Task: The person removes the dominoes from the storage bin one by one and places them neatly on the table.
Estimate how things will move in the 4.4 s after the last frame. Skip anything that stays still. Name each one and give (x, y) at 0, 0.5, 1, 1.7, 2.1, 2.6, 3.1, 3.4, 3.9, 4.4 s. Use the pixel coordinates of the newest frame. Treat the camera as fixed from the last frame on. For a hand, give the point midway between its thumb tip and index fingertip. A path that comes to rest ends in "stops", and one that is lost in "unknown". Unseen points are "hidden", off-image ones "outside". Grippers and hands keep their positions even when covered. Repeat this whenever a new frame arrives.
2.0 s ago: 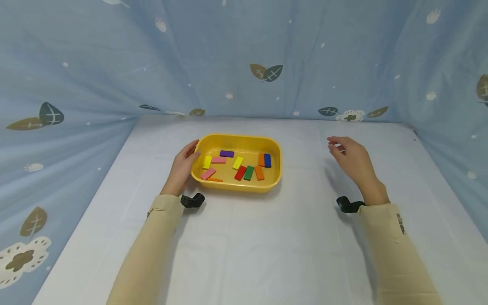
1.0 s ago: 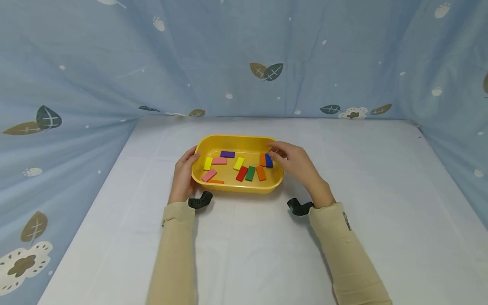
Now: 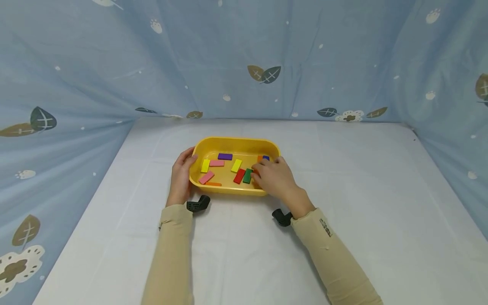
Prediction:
orange domino: hidden hidden hidden (257, 186) (266, 159) (290, 148) (297, 158) stops
right hand: (250, 174) (251, 181) (251, 188) (252, 183) (262, 154) (290, 143) (298, 154) (298, 156) (288, 146) (268, 155)

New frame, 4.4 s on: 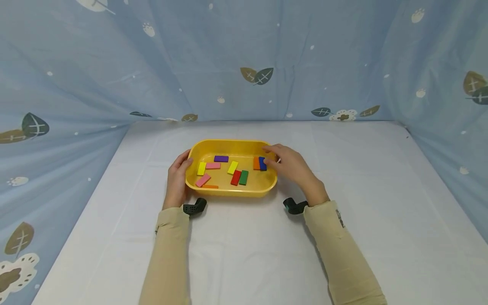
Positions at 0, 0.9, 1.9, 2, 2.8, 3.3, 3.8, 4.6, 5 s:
blue domino: (262, 164) (261, 165) (264, 177) (265, 186) (264, 184) hidden hidden (265, 178) (277, 156)
right hand: (263, 156) (256, 173) (259, 179) (259, 180) (255, 166) (255, 184) (256, 193) (254, 181) (269, 152)

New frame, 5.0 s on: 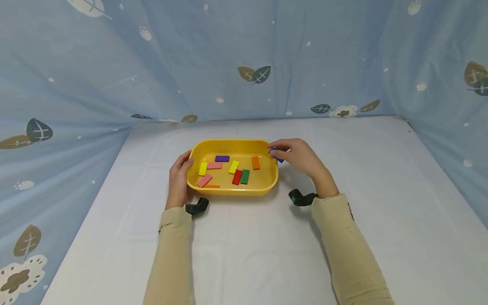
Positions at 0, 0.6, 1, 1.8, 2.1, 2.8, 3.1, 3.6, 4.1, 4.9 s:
blue domino: (276, 154) (297, 147) (302, 155) stops
right hand: (268, 151) (295, 140) (302, 150) (306, 157) (302, 157) (301, 155) (301, 146) (279, 139) (249, 158) (246, 173)

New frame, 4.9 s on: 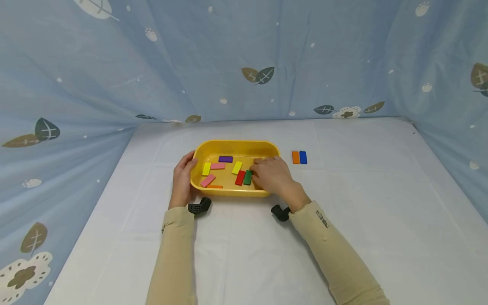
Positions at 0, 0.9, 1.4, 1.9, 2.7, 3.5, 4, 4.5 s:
orange domino: hidden (256, 178) (256, 173) (252, 167) (273, 147) (304, 142) (309, 151) (312, 156)
right hand: (249, 174) (252, 178) (249, 173) (248, 166) (269, 144) (306, 136) (310, 145) (315, 150)

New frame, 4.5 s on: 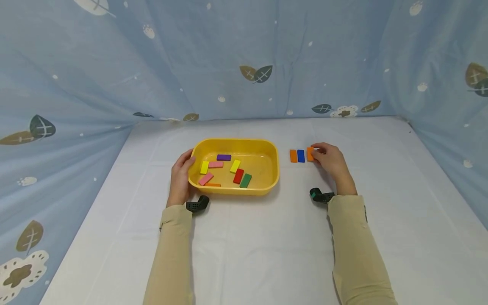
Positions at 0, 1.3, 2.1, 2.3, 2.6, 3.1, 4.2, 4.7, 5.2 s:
right hand: (312, 149) (308, 156) (302, 145) (293, 143) (285, 139) (267, 145) (239, 178) (242, 186) (247, 188)

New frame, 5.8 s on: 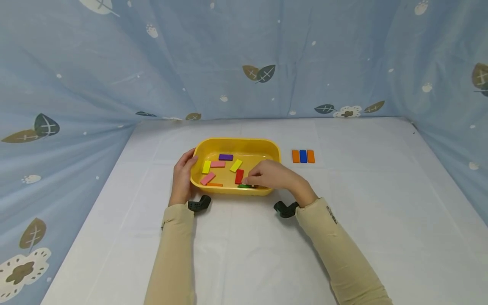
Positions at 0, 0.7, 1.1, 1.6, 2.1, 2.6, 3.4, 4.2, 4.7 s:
green domino: (245, 186) (248, 173) (260, 157) (286, 140) (308, 139) (316, 146) (320, 156) stops
right hand: (248, 186) (245, 172) (260, 158) (286, 137) (306, 132) (316, 139) (323, 151) stops

